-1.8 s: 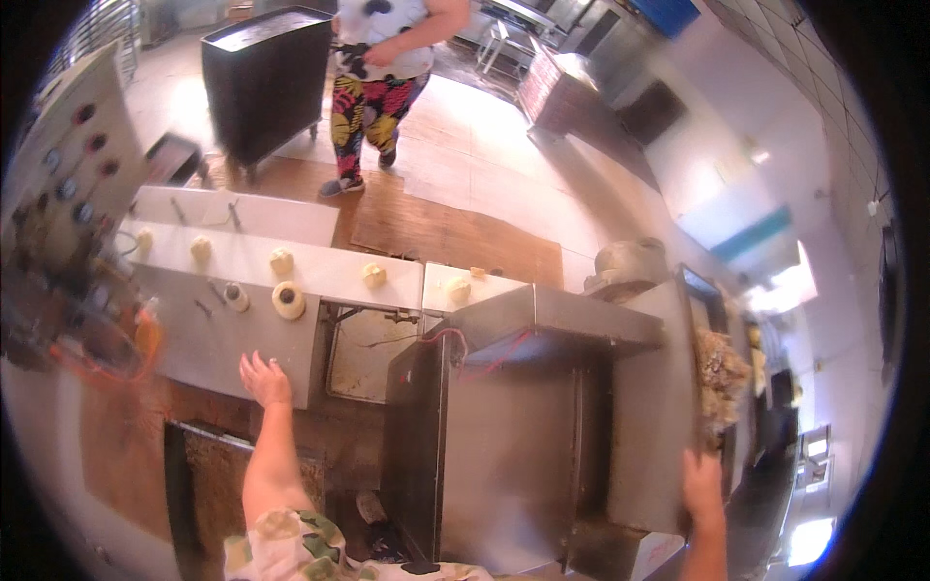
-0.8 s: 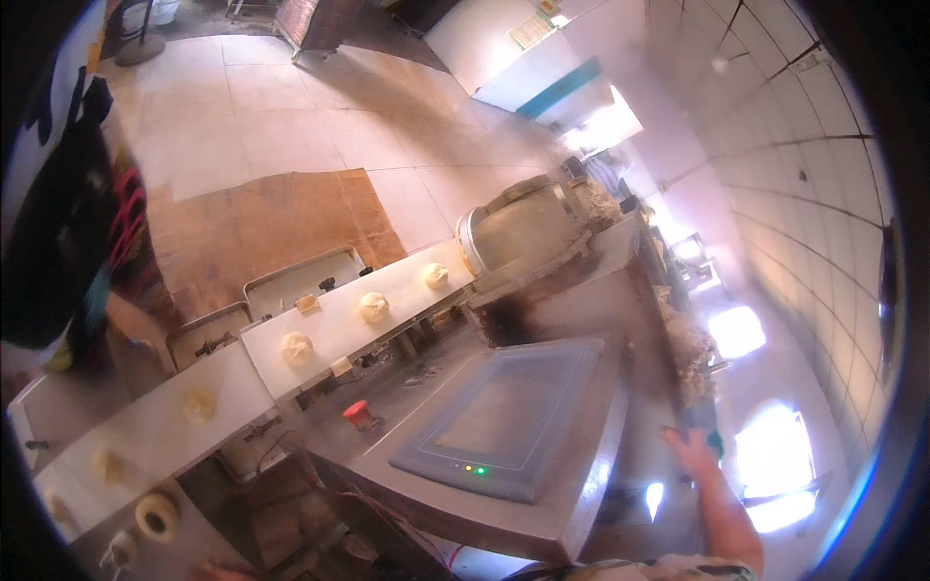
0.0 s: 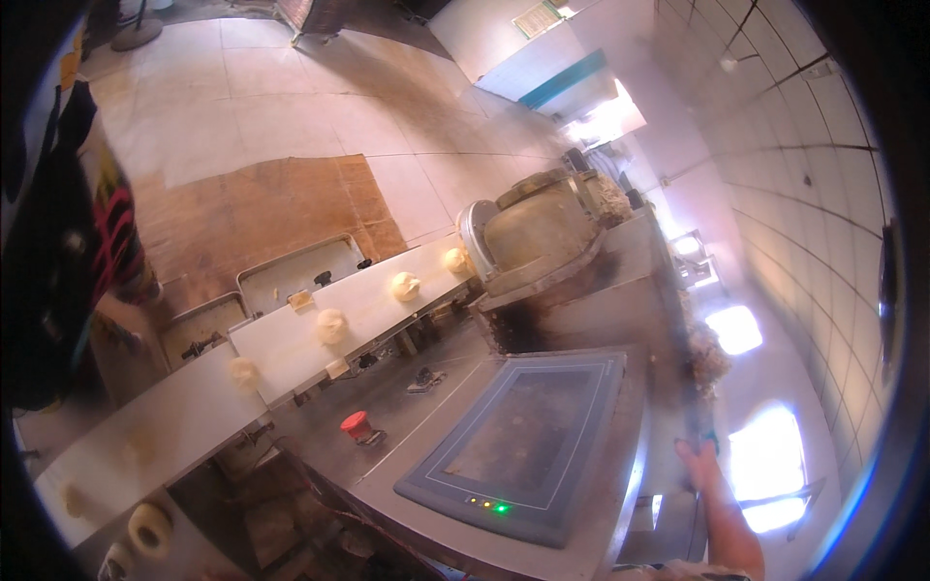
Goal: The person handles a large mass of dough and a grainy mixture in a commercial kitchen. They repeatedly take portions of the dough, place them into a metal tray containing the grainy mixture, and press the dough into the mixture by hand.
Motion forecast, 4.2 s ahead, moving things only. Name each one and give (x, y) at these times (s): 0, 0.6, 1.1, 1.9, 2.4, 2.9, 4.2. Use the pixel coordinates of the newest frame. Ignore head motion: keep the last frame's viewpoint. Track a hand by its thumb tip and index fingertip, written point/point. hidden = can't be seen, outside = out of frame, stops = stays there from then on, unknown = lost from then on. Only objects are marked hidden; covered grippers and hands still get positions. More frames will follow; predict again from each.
mass of grainy nut filling: (706, 357) (706, 357) (706, 357) (706, 357) (706, 357) (665, 392) (680, 391)
left hand: (211, 559)/(184, 563) (211, 569)/(191, 572) (184, 557)/(169, 567) (706, 460)/(708, 449) (724, 374)/(640, 327) (696, 302)/(642, 282) (709, 446)/(715, 433)
right hand: (677, 446)/(690, 437) (677, 433)/(678, 442) (660, 425)/(660, 421) (682, 432)/(668, 420) (679, 437)/(668, 427) (681, 436)/(679, 433) (689, 424)/(685, 424)

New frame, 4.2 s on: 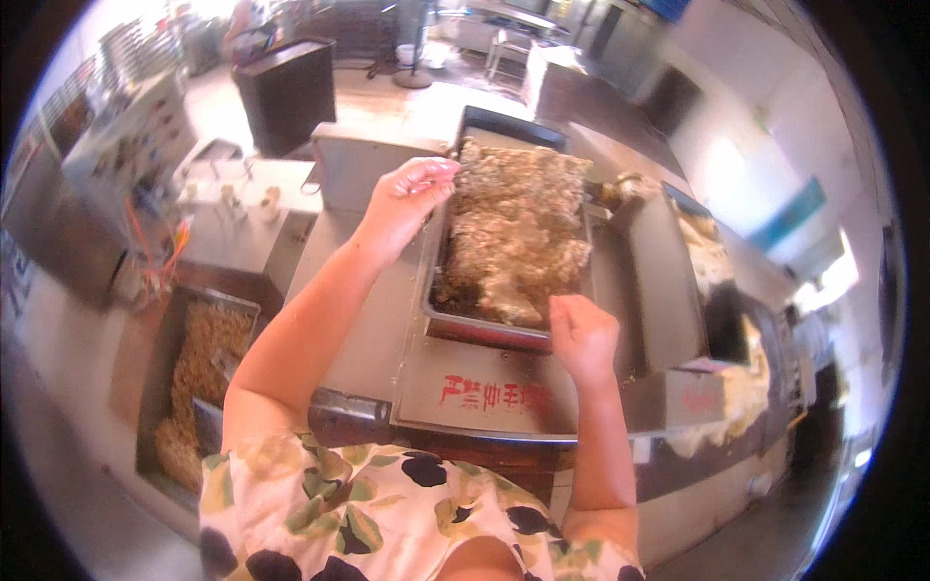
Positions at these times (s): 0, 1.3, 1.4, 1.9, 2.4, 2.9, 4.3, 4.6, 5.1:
slab of pale yellow dough: hidden hidden hidden (695, 431) (695, 431) (695, 431) (675, 430) (687, 442) (681, 446)
left hand: (451, 187)/(458, 173) (419, 231)/(416, 233) (391, 226)/(391, 226) (458, 233)/(469, 231) (621, 389)/(627, 382) (677, 450)/(675, 442) (669, 424)/(665, 411) (690, 418)/(684, 415) (664, 448)/(657, 434)
right hand: (555, 300)/(559, 308) (551, 303)/(557, 316) (539, 298)/(549, 312) (515, 338)/(529, 315) (674, 484)/(670, 471) (696, 513)/(683, 506) (688, 408)/(686, 396) (711, 433)/(709, 424) (716, 420)/(700, 418)

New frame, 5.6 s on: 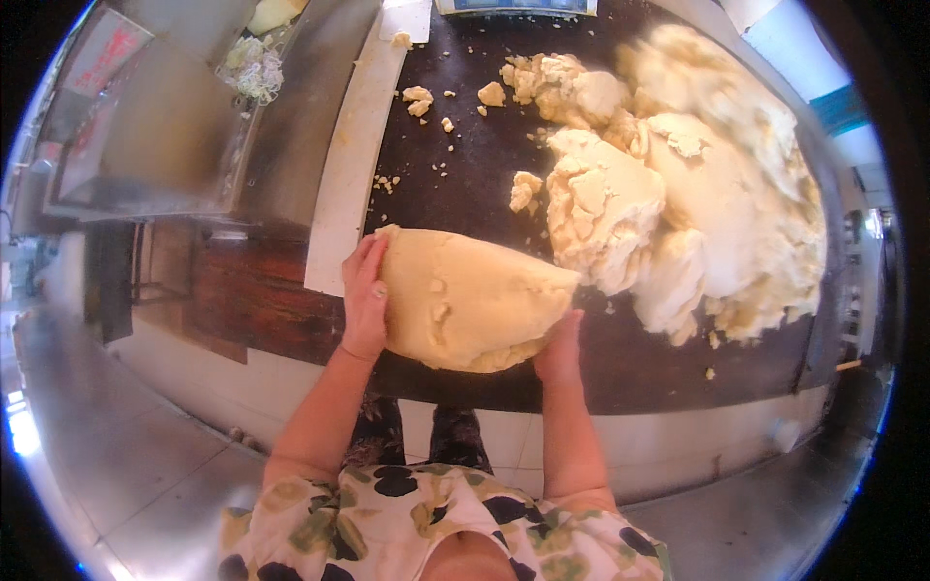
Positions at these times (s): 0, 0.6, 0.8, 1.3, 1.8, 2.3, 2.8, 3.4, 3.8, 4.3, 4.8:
slab of pale yellow dough: (469, 299) (502, 306) (497, 315) hidden outside outside stops
left hand: (388, 285)/(385, 239) (408, 273)/(440, 236) (391, 290)/(442, 237) unknown
right hand: (575, 295)/(547, 274) (597, 310)/(571, 279) (608, 312)/(571, 273) unknown

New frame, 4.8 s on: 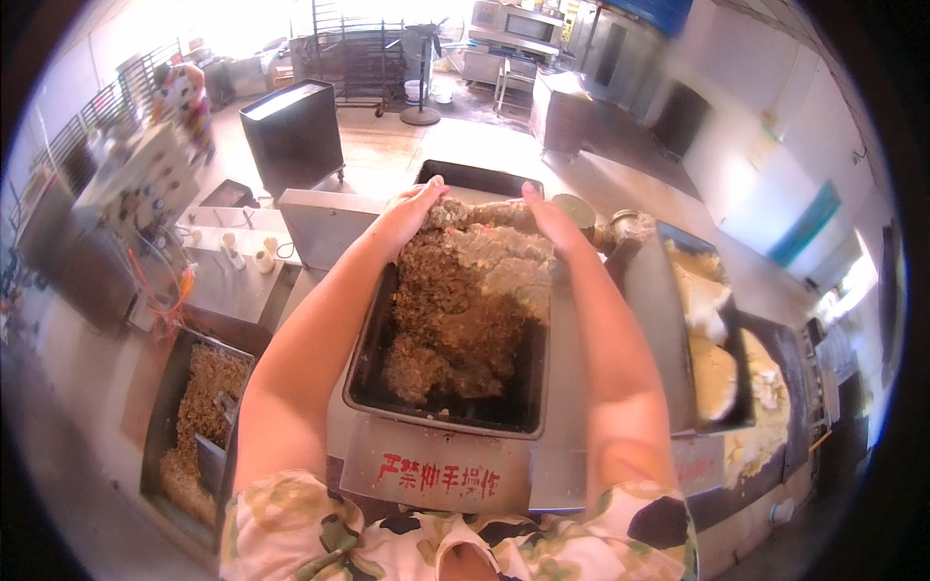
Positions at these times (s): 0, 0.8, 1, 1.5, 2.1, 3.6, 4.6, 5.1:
left hand: (440, 179)/(446, 194) (466, 224)/(458, 213) (443, 334)/(440, 276) (435, 334)/(448, 327) (413, 306)/(430, 289) (460, 281)/(464, 257) (485, 248)/(473, 227) (484, 269)/(485, 251)
right hand: (528, 181)/(518, 198) (489, 220)/(486, 227) (482, 349)/(490, 275) (503, 374)/(510, 323) (532, 320)/(538, 276) (506, 309)/(484, 285) (540, 306)/(480, 264) (559, 267)/(510, 254)

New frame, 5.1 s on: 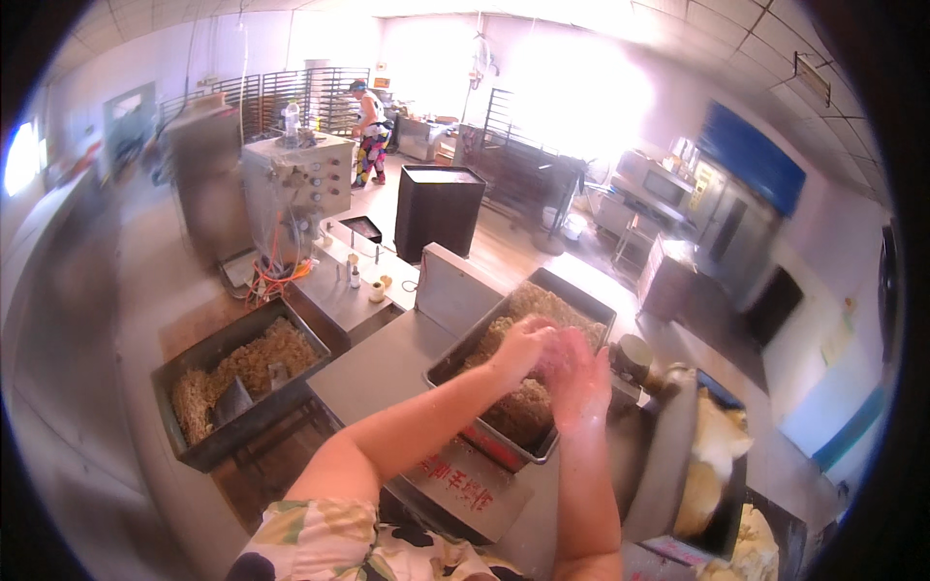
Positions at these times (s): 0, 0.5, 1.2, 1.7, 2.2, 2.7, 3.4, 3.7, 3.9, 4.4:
left hand: (557, 331)/(562, 326) (537, 357)/(534, 325) (508, 361)/(510, 332) (508, 364)/(511, 333) (522, 371)/(512, 337) (521, 375)/(512, 343) (517, 374)/(511, 350) (517, 375)/(511, 350) (519, 376)/(513, 352) (519, 375)/(517, 358)
right hand: (604, 349)/(576, 331) (639, 393)/(616, 360) (497, 545)/(539, 533) (517, 496)/(556, 480) (502, 510)/(498, 486) (494, 505)/(499, 484) (511, 515)/(509, 504) (522, 517)/(521, 510) (535, 518)/(534, 513) (547, 543)/(546, 535)

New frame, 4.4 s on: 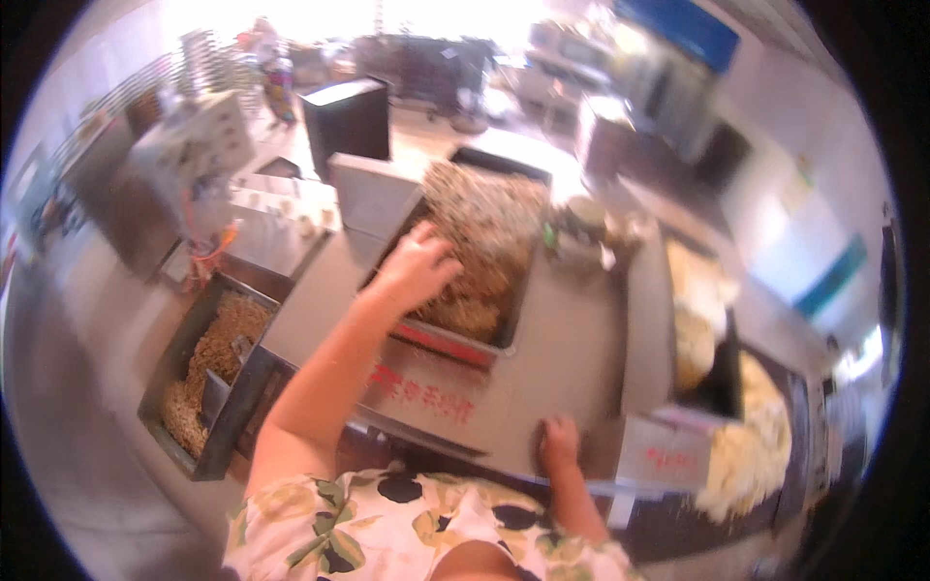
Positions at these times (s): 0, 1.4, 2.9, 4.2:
left hand: (453, 266)/(446, 247) (449, 275)/(445, 258) (451, 259)/(452, 254) (468, 160)/(469, 181)
right hand: (547, 430)/(543, 422) (470, 305)/(466, 290) (489, 252)/(488, 239) (510, 185)/(520, 198)

